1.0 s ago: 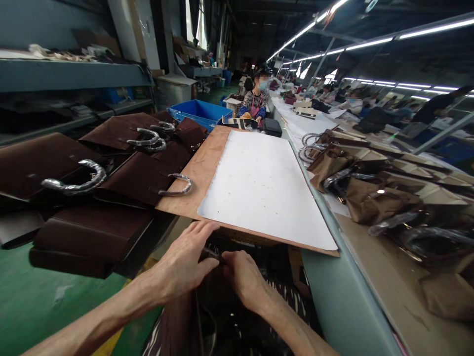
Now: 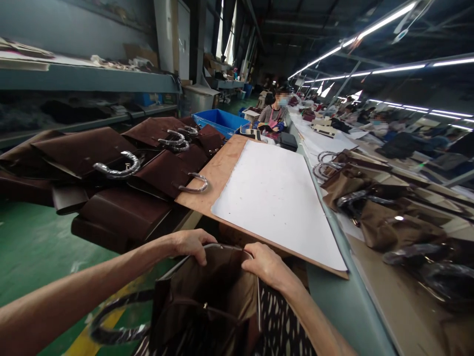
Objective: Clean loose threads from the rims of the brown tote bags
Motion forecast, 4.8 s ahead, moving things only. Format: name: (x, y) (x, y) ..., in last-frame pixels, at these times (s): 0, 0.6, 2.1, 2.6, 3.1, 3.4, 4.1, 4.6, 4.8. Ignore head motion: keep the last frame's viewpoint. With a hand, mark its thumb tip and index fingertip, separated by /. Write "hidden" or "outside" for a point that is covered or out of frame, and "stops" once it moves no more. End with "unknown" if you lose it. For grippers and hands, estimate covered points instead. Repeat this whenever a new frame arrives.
brown tote bag: (207, 302) (210, 292) (199, 290) (199, 289) (199, 288) (199, 287) (201, 269) (207, 271) (206, 275)
left hand: (204, 266)/(219, 257) (195, 269)/(196, 243) (181, 258)/(181, 267) (182, 258)/(180, 271) (184, 260)/(178, 275) (186, 260)/(180, 274) (184, 239)/(185, 244) (196, 239)/(198, 242) (204, 238)/(206, 240)
right hand: (248, 265)/(247, 262) (233, 247)/(238, 253) (209, 246)/(212, 251) (213, 242)/(209, 237) (210, 239)/(205, 240) (211, 239)/(206, 241) (218, 234)/(218, 236) (226, 235)/(223, 237) (226, 234)/(224, 237)

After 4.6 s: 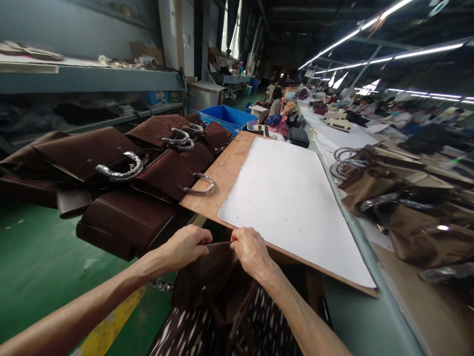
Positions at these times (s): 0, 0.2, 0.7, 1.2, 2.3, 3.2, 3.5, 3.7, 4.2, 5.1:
brown tote bag: (215, 289) (214, 292) (215, 296) (224, 301) (233, 308) (235, 313) (234, 311) (233, 311) (232, 310) (220, 301)
left hand: (202, 250)/(205, 253) (211, 249)/(214, 251) (226, 244)/(223, 251) (220, 251)/(227, 256) (241, 254)/(250, 260) (240, 256)/(241, 263) (239, 249)/(239, 260) (239, 249)/(238, 257) (237, 250)/(239, 250) (223, 245)/(227, 244)
right hand: (235, 245)/(233, 247) (236, 244)/(233, 247) (240, 244)/(231, 238) (255, 266)/(247, 261) (252, 263)/(244, 255) (250, 259)/(243, 260) (251, 262)/(248, 265) (249, 262)/(247, 263) (247, 253)/(243, 257) (244, 251)/(244, 258)

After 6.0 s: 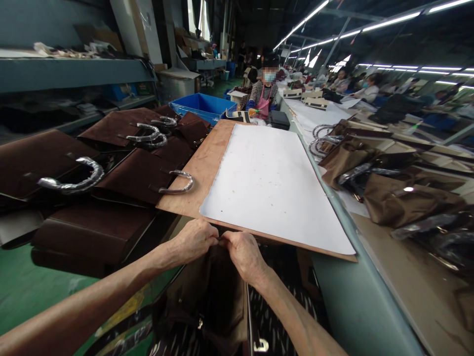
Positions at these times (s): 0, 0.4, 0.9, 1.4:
brown tote bag: (207, 302) (205, 302) (207, 282) (217, 291)
left hand: (213, 240)/(207, 247) (212, 241)/(207, 247) (214, 239)/(224, 235) (214, 242)/(223, 239)
right hand: (223, 240)/(220, 247) (221, 241)/(220, 245) (234, 236)/(233, 241) (241, 247)/(243, 256)

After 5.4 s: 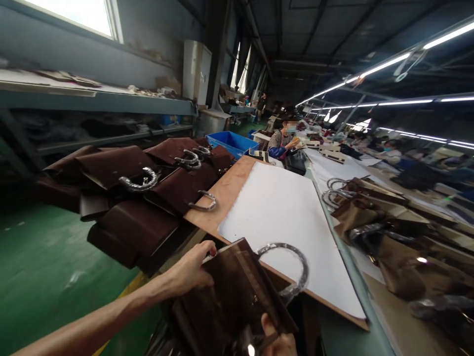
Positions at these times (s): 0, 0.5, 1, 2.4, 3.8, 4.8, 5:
brown tote bag: (230, 299) (219, 302) (220, 295) (220, 295) (219, 295) (211, 300) (211, 300)
left hand: (208, 282)/(213, 260) (202, 266)/(199, 264) (206, 268)/(203, 267) (213, 260)/(207, 263) (212, 261)/(206, 264) (208, 260)/(207, 262) (207, 261)/(207, 262)

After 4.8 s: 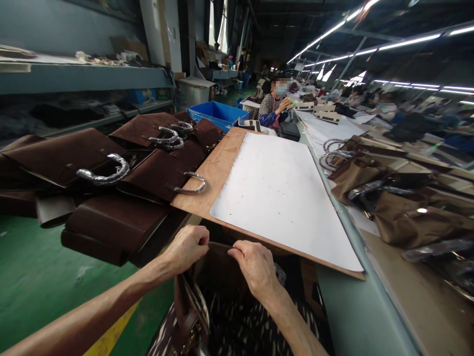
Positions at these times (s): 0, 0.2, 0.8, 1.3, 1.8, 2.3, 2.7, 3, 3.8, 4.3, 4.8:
brown tote bag: (209, 289) (209, 289) (208, 288) (206, 289) (207, 291) (212, 294) (213, 294) (214, 295) (215, 299) (218, 294) (217, 291)
left hand: (202, 247)/(200, 250) (201, 249)/(200, 250) (200, 248)/(199, 250) (199, 248)/(198, 248) (203, 255)/(209, 247) (213, 255)/(212, 260) (213, 254)/(212, 260) (213, 257)/(211, 262) (216, 261)/(214, 265) (215, 257)/(212, 262) (215, 256)/(211, 262)
right hand: (231, 249)/(235, 259) (232, 255)/(231, 255) (232, 248)/(230, 256) (232, 249)/(230, 259) (222, 256)/(223, 263) (229, 263)/(231, 270) (241, 264)/(241, 271) (237, 263)/(244, 274) (231, 264)/(236, 274) (260, 273)/(256, 274) (258, 270)/(253, 273)

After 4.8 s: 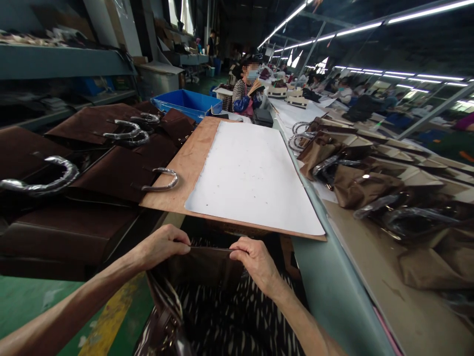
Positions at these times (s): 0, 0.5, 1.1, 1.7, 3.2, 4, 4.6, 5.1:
brown tote bag: (193, 282) (184, 295) (186, 293) (205, 301) (198, 309) (196, 310) (195, 311) (192, 312)
left hand: (188, 249)/(185, 255) (190, 252)/(191, 255) (163, 243)/(160, 223) (148, 286)/(147, 291) (193, 260)/(200, 258) (190, 256)/(185, 261) (189, 254)/(182, 260) (168, 274)/(182, 255)
right hand: (232, 253)/(228, 257) (207, 256)/(208, 261) (193, 244)/(199, 255) (230, 250)/(242, 253) (212, 258)/(208, 250) (201, 251)/(204, 256) (198, 252)/(201, 258) (191, 253)/(190, 252)

